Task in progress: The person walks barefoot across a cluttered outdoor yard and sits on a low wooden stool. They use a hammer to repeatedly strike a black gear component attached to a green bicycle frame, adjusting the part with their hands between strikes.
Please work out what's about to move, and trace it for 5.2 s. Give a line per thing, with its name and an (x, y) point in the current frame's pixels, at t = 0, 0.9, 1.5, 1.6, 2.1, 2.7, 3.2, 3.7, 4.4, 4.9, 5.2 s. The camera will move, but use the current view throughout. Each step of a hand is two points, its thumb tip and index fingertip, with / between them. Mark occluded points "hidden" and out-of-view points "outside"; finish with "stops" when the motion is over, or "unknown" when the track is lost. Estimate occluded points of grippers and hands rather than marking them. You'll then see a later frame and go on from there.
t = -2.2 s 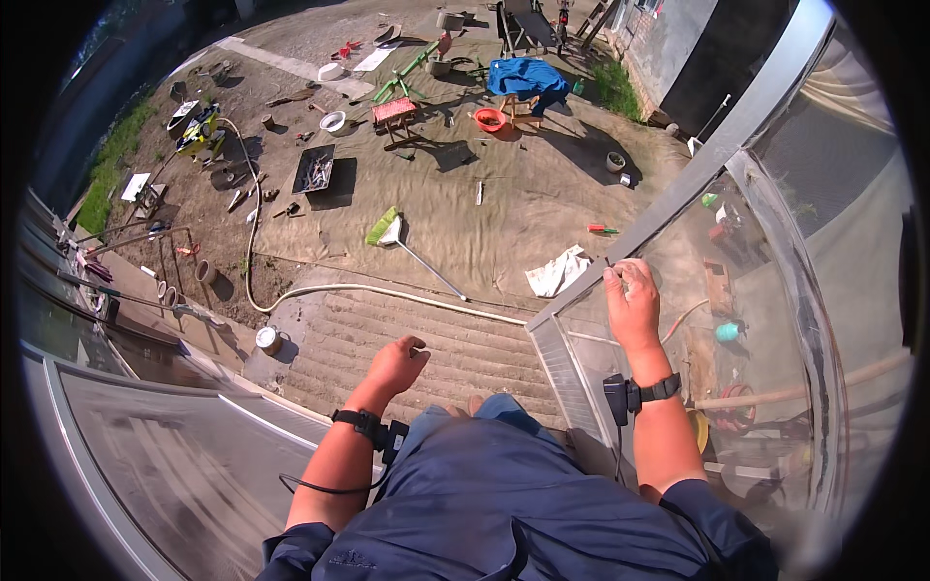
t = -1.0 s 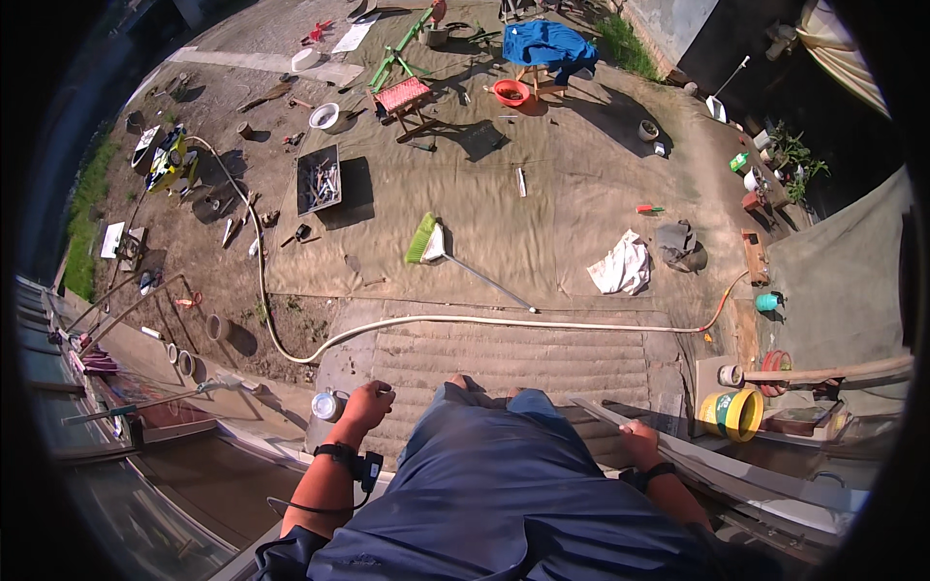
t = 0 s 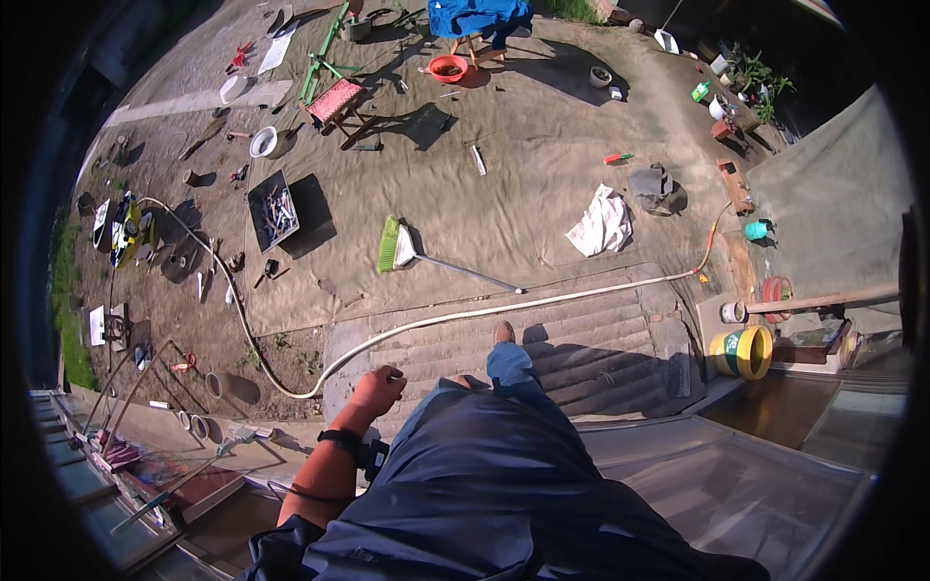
thin metal punch: hidden hidden hidden hidden hidden hidden (493, 100) (457, 101) (479, 129) (483, 121) (478, 120)
left hand: (403, 381)/(398, 377) (404, 261)/(396, 278) (412, 223)/(412, 230) (419, 217)/(419, 224) (434, 204)/(433, 210) (421, 188)/(421, 193) (410, 157)/(409, 167) (358, 137)/(360, 139) (386, 190)/(386, 195) (396, 180)/(396, 188) (379, 162)/(381, 167)
right hand: (584, 491)/(589, 495) (525, 248)/(539, 258) (521, 150)/(529, 152) (521, 137)/(529, 139) (526, 124)/(532, 121) (520, 123)/(527, 130) (490, 102)/(495, 110) (456, 105)/(458, 110) (478, 131)/(476, 133) (482, 123)/(483, 126) (476, 121)/(478, 125)

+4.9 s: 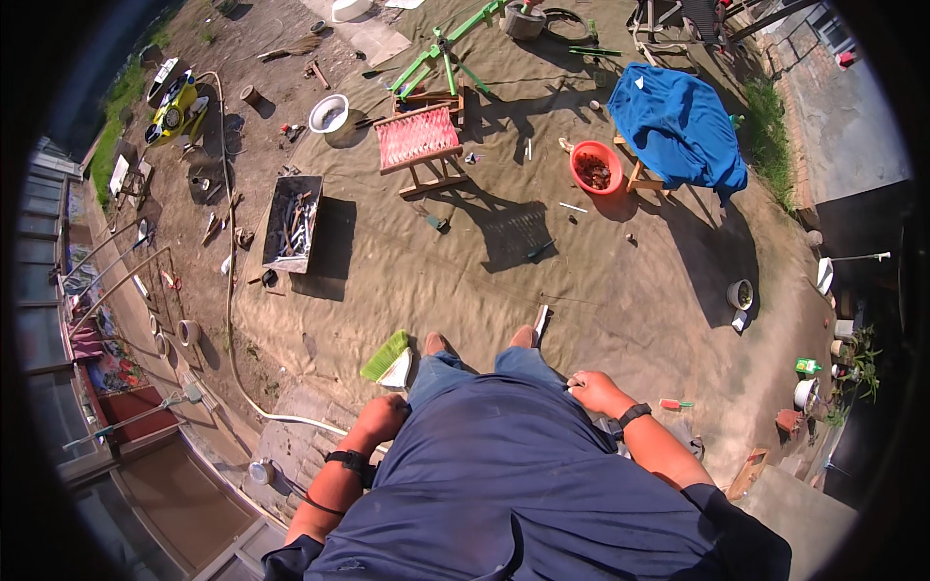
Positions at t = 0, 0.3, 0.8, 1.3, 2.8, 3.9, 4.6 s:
rusty long-handled hammer: hidden hidden hidden hidden hidden (409, 124) (421, 104)
thin metal punch: (575, 383) (573, 374) (545, 272) (506, 133) (456, 62) (457, 40) (456, 40)
left hand: (406, 411)/(403, 411) (386, 410)/(387, 414) (349, 306)/(354, 309) (352, 214)/(354, 221) (425, 139)/(422, 143) (414, 126)/(414, 124) (414, 112)/(415, 115)
right hand: (569, 392)/(570, 386) (567, 380)/(568, 376) (539, 279)/(540, 282) (502, 136)/(504, 148) (458, 60)/(455, 65) (456, 38)/(454, 40) (457, 36)/(457, 39)

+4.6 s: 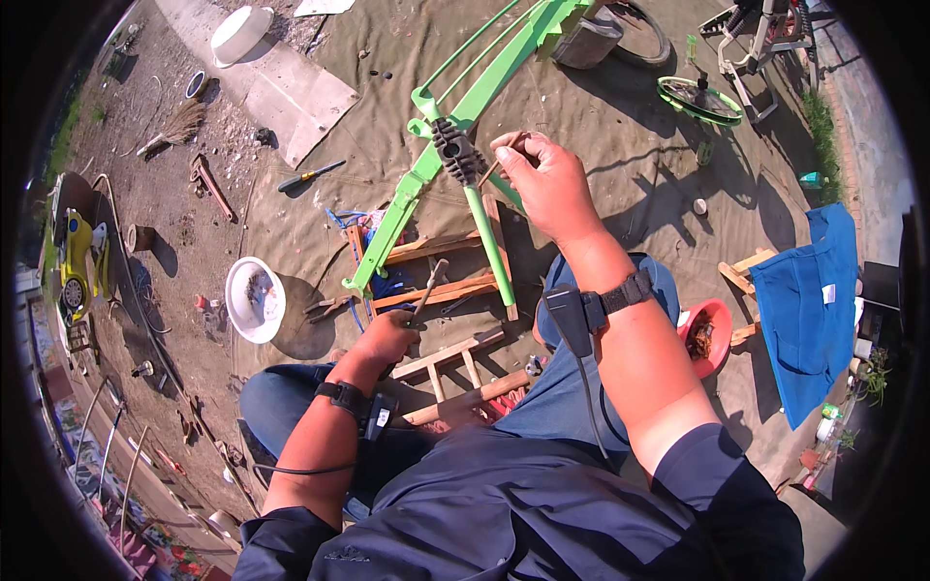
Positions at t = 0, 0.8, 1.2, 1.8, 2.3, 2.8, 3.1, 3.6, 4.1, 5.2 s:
rusty long-handled hammer: (423, 299) (321, 161) (320, 154) (330, 155) (333, 156) (339, 157) (342, 158) (344, 159) (376, 159) (420, 187)
thin metal punch: (498, 160) (472, 128) (467, 135) (465, 133) (463, 134) (463, 134) (464, 134) (463, 135) (462, 139) (468, 141)
left hand: (418, 336)/(419, 332) (327, 262)/(330, 261) (342, 238)/(343, 240) (348, 239)/(349, 241) (352, 240)/(352, 243) (356, 242)/(354, 242) (357, 240)/(354, 243) (359, 242)/(356, 242) (372, 251)/(367, 251) (393, 268)/(387, 265)
right hand: (504, 151)/(498, 153) (469, 136)/(470, 130) (468, 140)/(464, 130) (465, 140)/(461, 131) stops

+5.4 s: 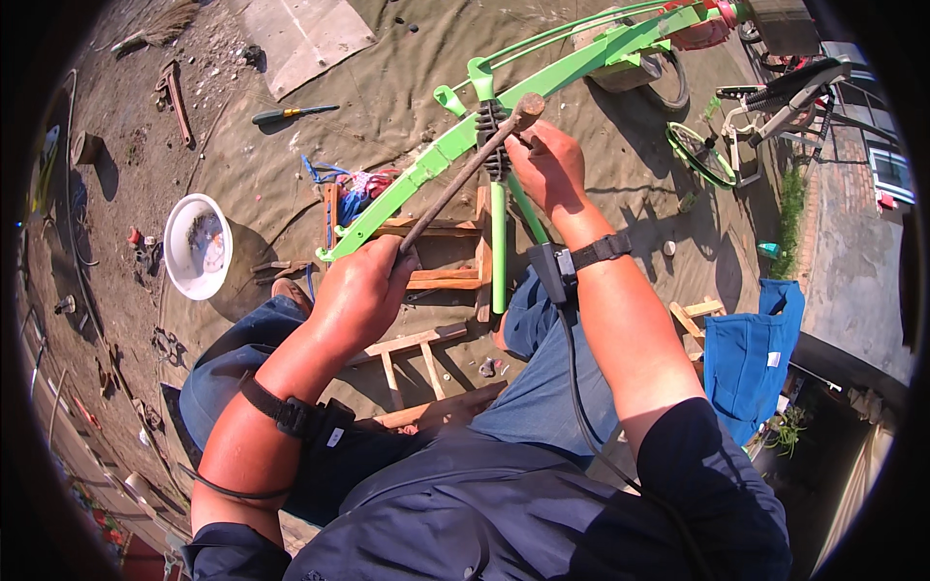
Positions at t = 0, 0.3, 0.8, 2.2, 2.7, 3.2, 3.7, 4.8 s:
rusty long-handled hammer: (462, 176) (454, 169) (438, 161) (454, 178) (443, 165) (445, 167) (455, 186) (430, 143)
left hand: (407, 264)/(397, 259) (400, 261)/(389, 255) (395, 256)/(381, 253) (401, 267)/(390, 262) (393, 258)/(384, 249) (394, 260)/(385, 249) (405, 270)/(392, 266) (398, 246)/(383, 242)

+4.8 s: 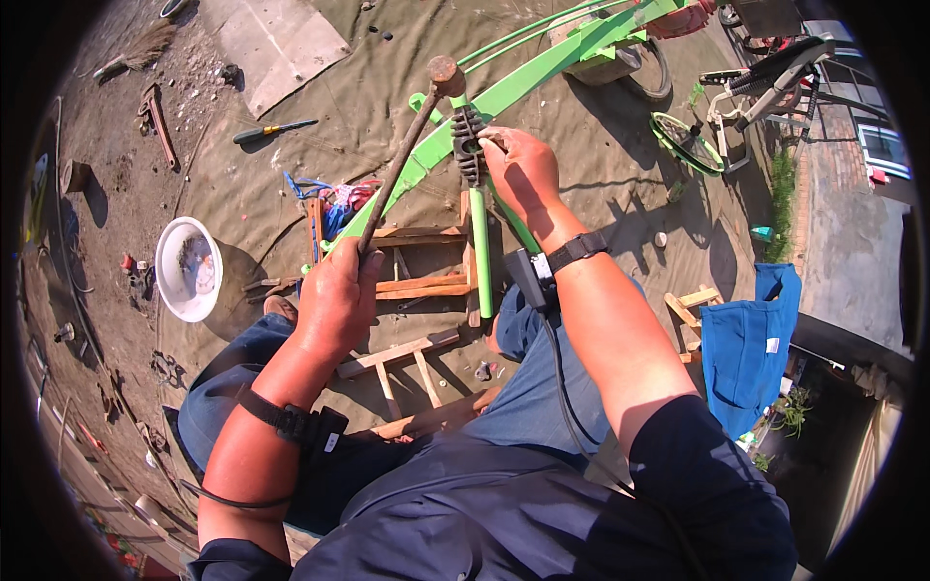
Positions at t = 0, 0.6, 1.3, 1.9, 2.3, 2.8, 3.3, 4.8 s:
rusty long-handled hammer: (403, 155) (401, 160) (419, 163) (433, 193) (397, 153) (401, 157) (409, 157) (392, 158)

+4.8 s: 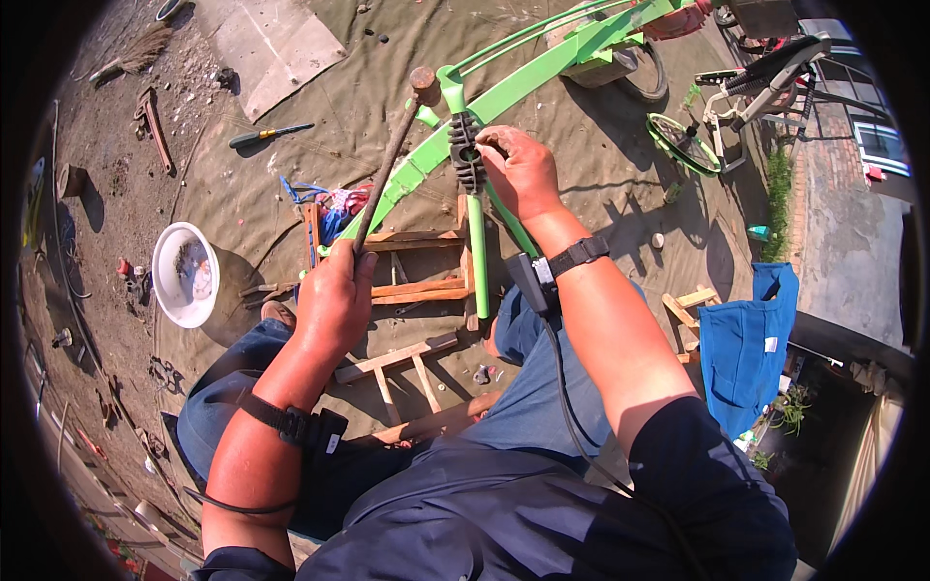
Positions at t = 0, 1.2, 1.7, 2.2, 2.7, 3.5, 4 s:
rusty long-handled hammer: (388, 163) (393, 179) (403, 181) (422, 185) (362, 150) (368, 151) (371, 152)
left hand: (371, 259)/(357, 257) (375, 266)/(355, 271) (381, 271)/(363, 273) (388, 280)/(371, 279) (356, 254)/(350, 255) (360, 252)/(351, 253) (363, 250)/(350, 256)

